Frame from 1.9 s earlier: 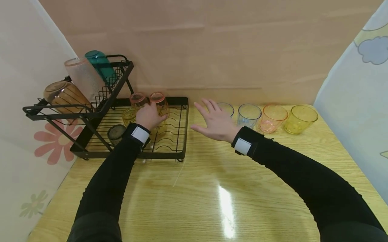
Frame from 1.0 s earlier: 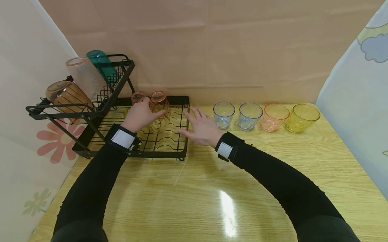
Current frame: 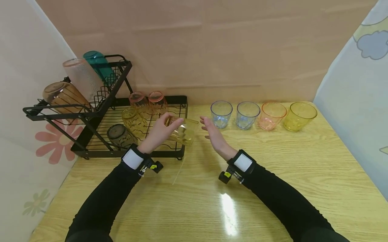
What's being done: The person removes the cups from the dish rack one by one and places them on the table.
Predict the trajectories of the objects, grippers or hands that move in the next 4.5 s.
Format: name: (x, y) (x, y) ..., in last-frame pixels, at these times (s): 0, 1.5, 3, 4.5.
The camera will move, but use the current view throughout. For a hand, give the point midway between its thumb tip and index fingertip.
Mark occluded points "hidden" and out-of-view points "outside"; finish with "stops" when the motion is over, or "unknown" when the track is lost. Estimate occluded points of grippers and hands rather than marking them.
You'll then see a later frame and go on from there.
small yellow cup: (184, 131) (217, 130) (222, 135) (224, 135)
left hand: (183, 120) (217, 125) (180, 133) (163, 92)
right hand: (205, 117) (229, 118) (220, 129) (227, 130)

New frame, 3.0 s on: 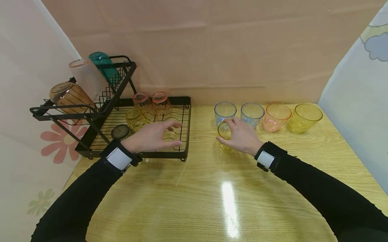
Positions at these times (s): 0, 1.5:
left hand: (184, 134) (167, 93)

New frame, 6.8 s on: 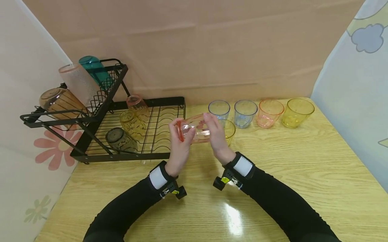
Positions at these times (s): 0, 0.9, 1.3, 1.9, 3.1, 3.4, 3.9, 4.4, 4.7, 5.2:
clear pink cup: (195, 130) (238, 121) (250, 119) (255, 122) (247, 132) stops
left hand: (192, 123) (191, 155) (178, 145) (150, 121) (129, 116) (127, 117) (124, 119) (126, 127) (126, 129) (126, 132)
right hand: (205, 117) (249, 102) (260, 101) (256, 113) (243, 126) (249, 126) (259, 117) (244, 116) (235, 114) (214, 120)

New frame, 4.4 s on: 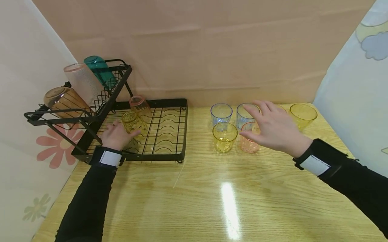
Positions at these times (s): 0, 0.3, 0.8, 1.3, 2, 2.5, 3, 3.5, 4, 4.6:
smoky gray cup: (130, 144) (130, 144) (130, 144) (130, 143) (139, 140) (163, 131) (185, 125) (205, 121) (214, 119) (211, 125)
left hand: (128, 127) (128, 129) (128, 132) (131, 137) (139, 125) (163, 121) (185, 117) (206, 110) (213, 109) (213, 119)
right hand: (247, 120) (238, 118) (217, 123) (200, 130) (198, 133) (209, 132) (228, 128) (238, 120) (235, 112) (223, 112)

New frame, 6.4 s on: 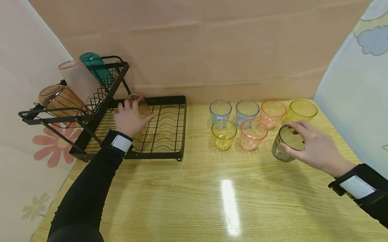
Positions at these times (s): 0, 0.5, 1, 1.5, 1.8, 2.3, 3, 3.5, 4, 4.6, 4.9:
smoky gray cup: (288, 143) (286, 137) (280, 134) (284, 133) stops
large yellow cup: (130, 123) (130, 123) (139, 126) (139, 126) (138, 125) (140, 123) (155, 121) (171, 119) (185, 118) (199, 122) (201, 123)
left hand: (146, 108) (137, 106) (136, 107) (135, 110) (135, 112) (137, 107) (159, 109) (172, 110) (185, 106) (198, 114) (201, 117)
right hand: (288, 136) (286, 131) (280, 128) (283, 124) (284, 116) (265, 111) (226, 117) (205, 121) (205, 111) (217, 107) (217, 110)

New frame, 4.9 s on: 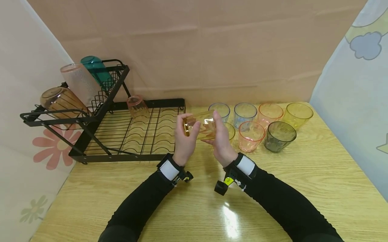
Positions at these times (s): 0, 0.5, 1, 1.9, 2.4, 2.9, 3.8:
large yellow cup: (201, 126) (217, 141) (258, 158) (305, 157) (310, 142) (304, 137) (300, 143)
left hand: (200, 119) (205, 143) (185, 137) (161, 113) (155, 107) (149, 99) (140, 94)
right hand: (216, 113) (226, 128) (257, 151) (305, 152) (313, 135) (310, 129) (271, 109)

